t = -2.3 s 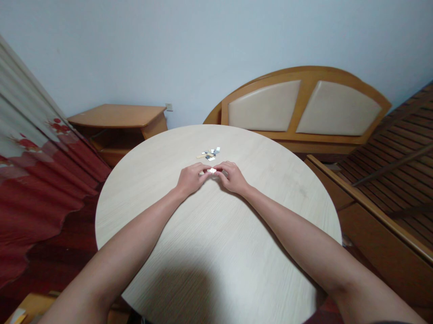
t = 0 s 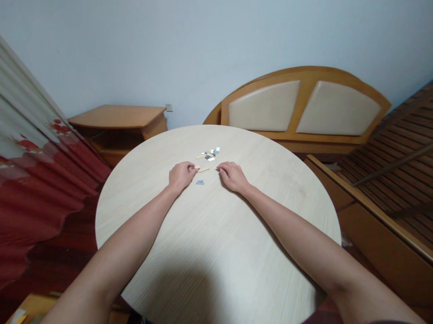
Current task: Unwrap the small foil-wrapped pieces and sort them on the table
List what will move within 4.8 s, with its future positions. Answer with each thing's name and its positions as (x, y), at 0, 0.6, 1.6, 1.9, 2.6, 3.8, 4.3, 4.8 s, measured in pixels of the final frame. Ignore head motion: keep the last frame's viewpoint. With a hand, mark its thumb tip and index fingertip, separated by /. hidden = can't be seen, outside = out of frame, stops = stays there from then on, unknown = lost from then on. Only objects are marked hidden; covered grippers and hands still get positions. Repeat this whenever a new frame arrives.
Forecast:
flat white rectangular piece: (212, 159) (212, 159) (212, 159) (214, 172) stops
left hand: (196, 169)/(195, 168) (197, 171)/(197, 169) (197, 165)/(200, 167) (213, 174)/(212, 172) (211, 174)/(211, 175) (213, 175)/(212, 173) stops
right hand: (221, 171)/(215, 170) (220, 162)/(215, 159) (239, 165)/(237, 165) (216, 173)/(215, 174) (217, 173)/(216, 175) (217, 174)/(213, 171) stops

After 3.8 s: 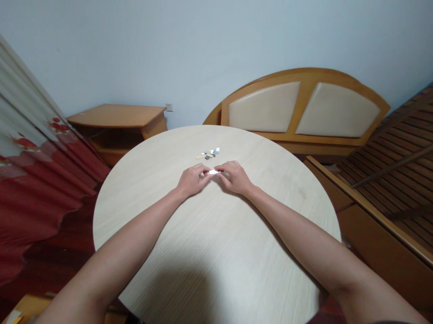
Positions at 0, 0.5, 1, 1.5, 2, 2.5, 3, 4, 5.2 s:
flat white rectangular piece: (214, 172) (214, 172) (213, 171) (213, 171) (213, 171) (213, 171) (215, 170) (220, 168) (226, 170)
left hand: (212, 175)/(212, 174) (213, 176)/(213, 173) (211, 174)/(213, 171) (211, 174)/(213, 170) (211, 174)/(213, 170) (211, 174)/(213, 170) (211, 171)/(212, 175) (206, 169)/(208, 170) (205, 169)/(207, 171)
right hand: (217, 175)/(213, 172) (217, 175)/(212, 172) (216, 174)/(213, 171) (216, 174)/(214, 172) (216, 175)/(214, 172) (217, 174)/(213, 172) (216, 174)/(214, 169) (222, 170)/(221, 169) (225, 154)/(218, 151)

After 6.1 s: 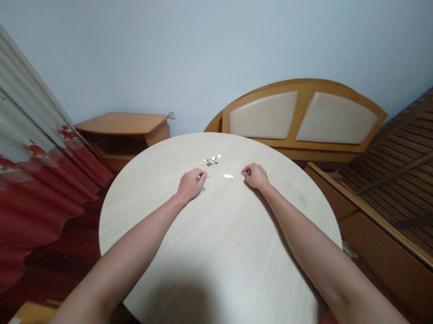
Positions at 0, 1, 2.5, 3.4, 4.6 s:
small blue-grey piece: (244, 174) (215, 177) stops
left hand: (205, 175)/(207, 177) (212, 180)/(212, 182) stops
right hand: (245, 173)/(243, 174) (217, 179)/(213, 178) stops

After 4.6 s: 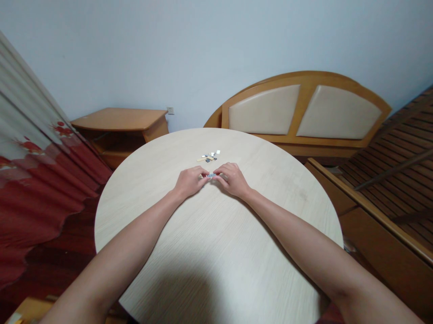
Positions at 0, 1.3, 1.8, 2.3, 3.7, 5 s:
small blue-grey piece: (212, 176) (213, 175) (212, 175) (212, 175) (203, 184) (201, 186)
left hand: (209, 178)/(208, 177) (210, 176)/(209, 176) (210, 176)/(210, 176) (210, 175)/(209, 176) (201, 184)/(200, 184) (199, 184)/(199, 186)
right hand: (212, 177)/(213, 176) (215, 176)/(213, 176) (214, 176)/(214, 175) (214, 175)/(214, 175) (212, 178)/(213, 178) (222, 166)/(217, 161)

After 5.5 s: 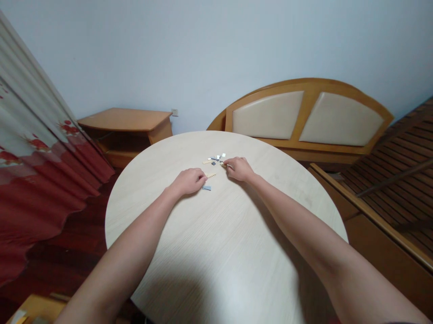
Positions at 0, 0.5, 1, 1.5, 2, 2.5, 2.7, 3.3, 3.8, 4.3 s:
short cream piece: (224, 165) (247, 169) (223, 175) stops
left hand: (206, 178)/(204, 184) (207, 175)/(206, 179) (219, 181)/(218, 179) (220, 180)/(218, 177) stops
right hand: (227, 168)/(222, 166) (247, 168)/(246, 164) (222, 182)/(218, 177) (224, 179)/(219, 174) stops

